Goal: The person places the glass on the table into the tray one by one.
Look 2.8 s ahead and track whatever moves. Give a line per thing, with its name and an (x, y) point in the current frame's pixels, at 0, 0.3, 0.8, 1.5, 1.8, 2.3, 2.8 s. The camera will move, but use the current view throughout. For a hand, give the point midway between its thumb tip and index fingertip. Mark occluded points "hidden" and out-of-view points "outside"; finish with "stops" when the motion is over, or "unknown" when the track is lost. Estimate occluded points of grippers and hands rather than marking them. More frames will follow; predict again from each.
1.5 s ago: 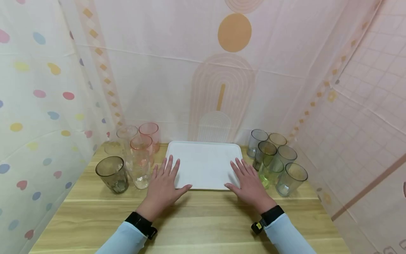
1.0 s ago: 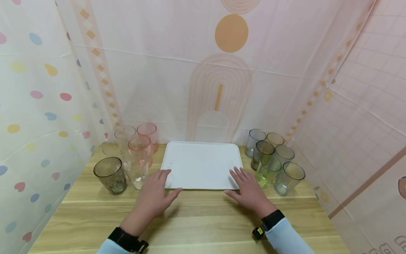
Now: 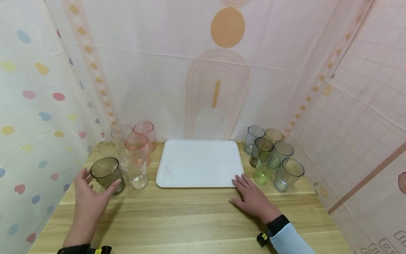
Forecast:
dark smoky gray glass: (108, 175) (107, 176) (106, 188) (157, 188) (166, 168) (169, 141) (169, 132)
left hand: (93, 173) (97, 171) (99, 184) (147, 181) (157, 163) (159, 137) (160, 127)

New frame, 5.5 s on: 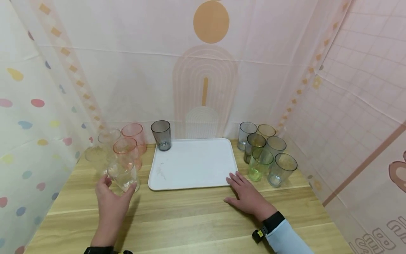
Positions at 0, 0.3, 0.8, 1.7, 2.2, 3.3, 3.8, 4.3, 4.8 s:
clear ribbed glass: (124, 177) (124, 178) (127, 178) (157, 154) (159, 149) stops
left hand: (112, 178) (116, 176) (121, 176) (149, 155) (151, 150) (144, 160) (103, 172) (91, 160) (96, 162)

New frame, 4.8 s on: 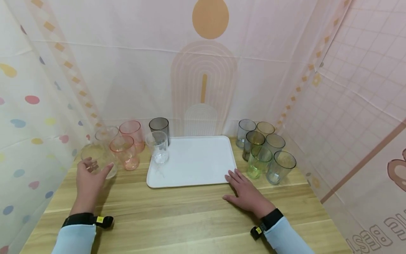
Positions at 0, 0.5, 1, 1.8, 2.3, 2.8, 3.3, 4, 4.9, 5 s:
clear textured glass: (99, 162) (113, 170) (145, 164) (156, 165) stops
transparent blue glass: (280, 167) (280, 167) (280, 167) (280, 167) (280, 167) (280, 167) (280, 167) (280, 167) (279, 178) (277, 181)
left hand: (93, 160) (109, 167) (139, 165) (150, 166) (147, 169) (147, 176) stops

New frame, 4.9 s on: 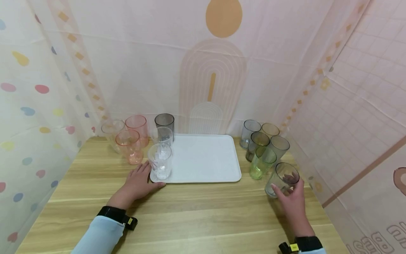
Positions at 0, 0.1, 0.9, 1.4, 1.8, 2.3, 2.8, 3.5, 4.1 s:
transparent blue glass: (282, 180) (280, 182) (224, 169) (199, 149) (189, 134) (186, 126) stops
right hand: (272, 177) (269, 179) (214, 167) (190, 147) (180, 134) (178, 125) (177, 127) (180, 129) (206, 156)

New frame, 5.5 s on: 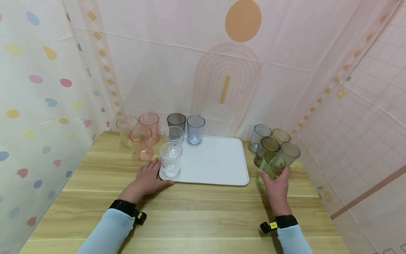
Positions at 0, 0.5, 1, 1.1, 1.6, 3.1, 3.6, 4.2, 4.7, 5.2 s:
light green glass: (271, 168) (262, 167) (230, 156) (223, 154) (204, 145) (195, 143) stops
right hand: (259, 165) (251, 163) (220, 153) (214, 151) (195, 142) (186, 142) (193, 145) (260, 161) (284, 158) (278, 154)

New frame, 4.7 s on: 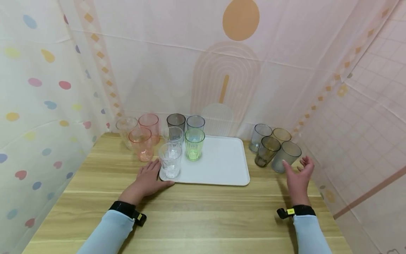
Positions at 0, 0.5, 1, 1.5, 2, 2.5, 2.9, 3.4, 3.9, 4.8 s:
frosted blue-gray glass: (287, 157) (287, 157) (287, 160) (273, 166) (239, 162) (205, 161) (197, 159) (195, 163) stops
right hand: (285, 157) (278, 154) (278, 157) (264, 163) (231, 159) (197, 159) (187, 156) (185, 159) (186, 160) (260, 152)

